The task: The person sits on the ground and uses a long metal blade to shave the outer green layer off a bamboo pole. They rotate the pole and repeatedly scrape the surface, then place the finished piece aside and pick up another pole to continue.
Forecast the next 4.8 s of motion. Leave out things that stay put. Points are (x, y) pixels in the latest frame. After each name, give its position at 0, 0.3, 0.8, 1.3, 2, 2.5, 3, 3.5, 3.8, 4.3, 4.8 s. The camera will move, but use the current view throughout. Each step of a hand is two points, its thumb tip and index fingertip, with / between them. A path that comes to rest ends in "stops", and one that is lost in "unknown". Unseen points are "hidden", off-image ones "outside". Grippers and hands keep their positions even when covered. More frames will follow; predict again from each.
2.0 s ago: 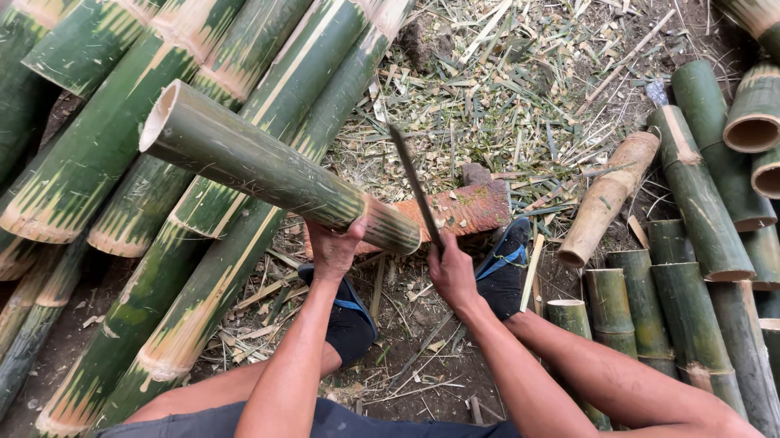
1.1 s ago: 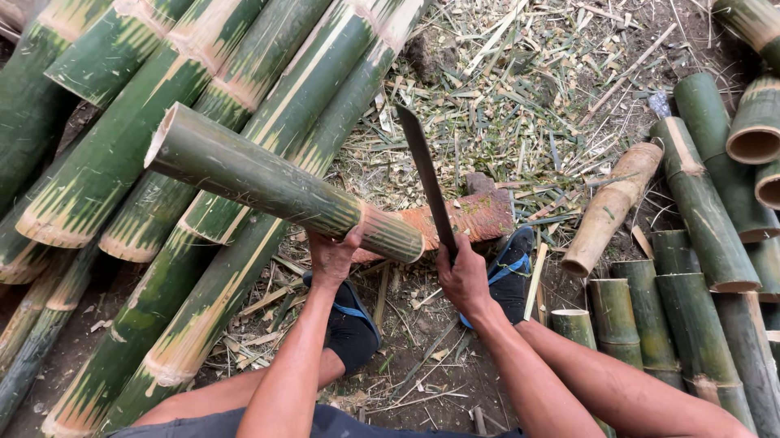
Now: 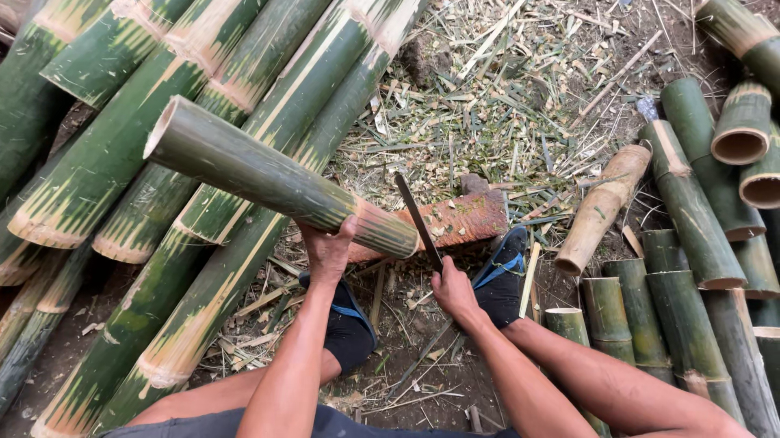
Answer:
long dark metal machete: (419, 223) (427, 177) (421, 182) (423, 177) (418, 216) (426, 190) (429, 184) (414, 188) (426, 209) (411, 211) (422, 217)
left hand: (356, 219)/(299, 191) (355, 220)/(310, 189) (359, 223)/(314, 193) (363, 224)/(329, 193) (363, 228)/(340, 202) (358, 224)/(313, 200) (356, 227)/(302, 199) (365, 227)/(307, 198) (369, 226)/(320, 195) (365, 230)/(325, 196) (364, 231)/(318, 193)
right hand: (434, 272)/(443, 266) (440, 251)/(449, 249) (437, 251)/(443, 250) (439, 249)/(446, 249) (434, 260)/(439, 254) (442, 262)/(450, 258) (444, 248)/(452, 244) (433, 255)/(439, 251) (439, 253)/(445, 241) (430, 257)/(437, 252) (436, 265)/(444, 260)

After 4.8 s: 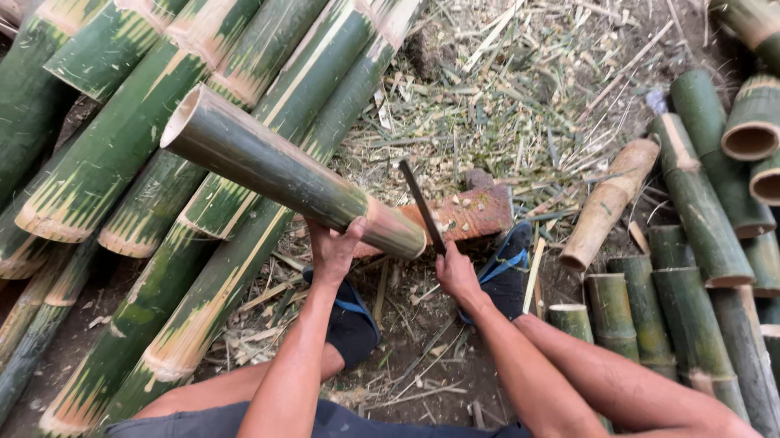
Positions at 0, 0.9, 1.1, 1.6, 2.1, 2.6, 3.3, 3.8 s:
green bamboo tube: (289, 179) (283, 177) (276, 180) (277, 182) (282, 180) (272, 185) stops
long dark metal machete: (423, 209) (411, 181) (416, 191) (420, 179) (419, 193) stops
left hand: (365, 222)/(319, 184) (369, 217)/(325, 189) (361, 221)/(324, 192) (360, 222)/(332, 199) (367, 224)/(342, 194) (353, 223)/(309, 192) (360, 227)/(321, 199) (354, 218)/(295, 192)
right hand: (437, 257)/(445, 253) (430, 240)/(438, 240) (430, 244)/(437, 243) (434, 242)/(440, 243) (434, 250)/(441, 243) stops

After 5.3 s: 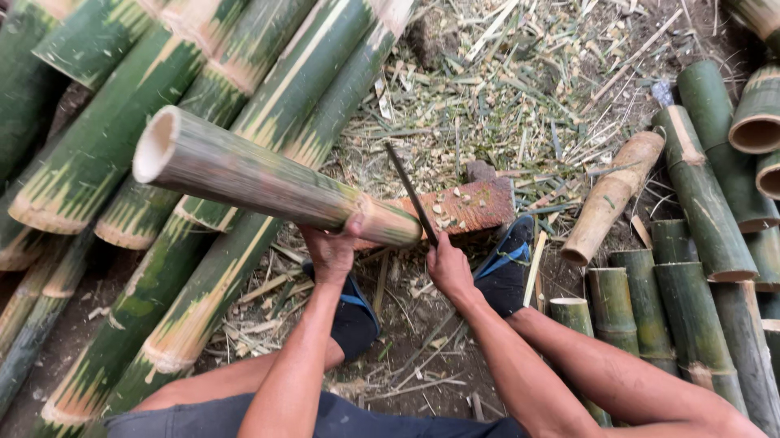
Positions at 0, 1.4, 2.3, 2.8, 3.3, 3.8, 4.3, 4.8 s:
green bamboo tube: (275, 186) (273, 190) (471, 237) (483, 203) (317, 185) (284, 174) stops
long dark metal machete: (413, 197) (408, 189) (472, 176) (459, 133) (458, 215) (426, 181) (427, 187) (429, 176)
left hand: (362, 221)/(308, 193) (341, 224)/(318, 199) (427, 254)/(416, 249) (465, 249)/(427, 192) (377, 211)/(306, 179) (356, 203)/(289, 181) (360, 207)/(294, 184) (356, 209)/(311, 181)
right hand: (430, 247)/(437, 242) (432, 246)/(441, 243) (481, 278)/(481, 249) (470, 268)/(490, 228) (466, 271)/(476, 255) (441, 241)/(449, 238) stops

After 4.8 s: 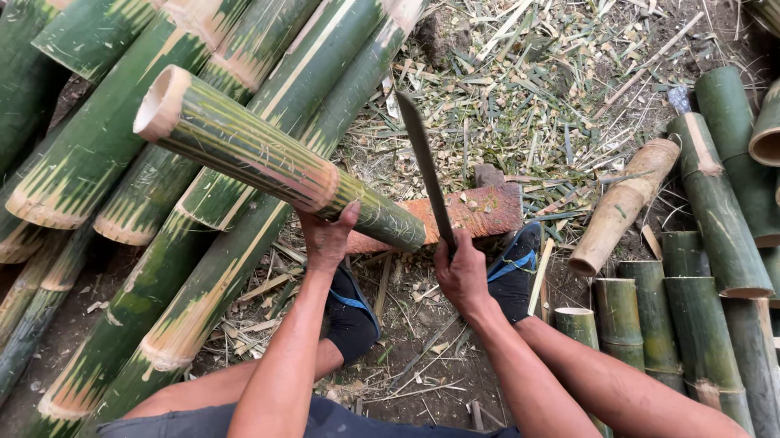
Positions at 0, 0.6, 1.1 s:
long dark metal machete: (429, 173) (417, 209) (415, 205)
left hand: (355, 204)/(309, 176) (371, 211)/(324, 180) (363, 214)/(323, 185)

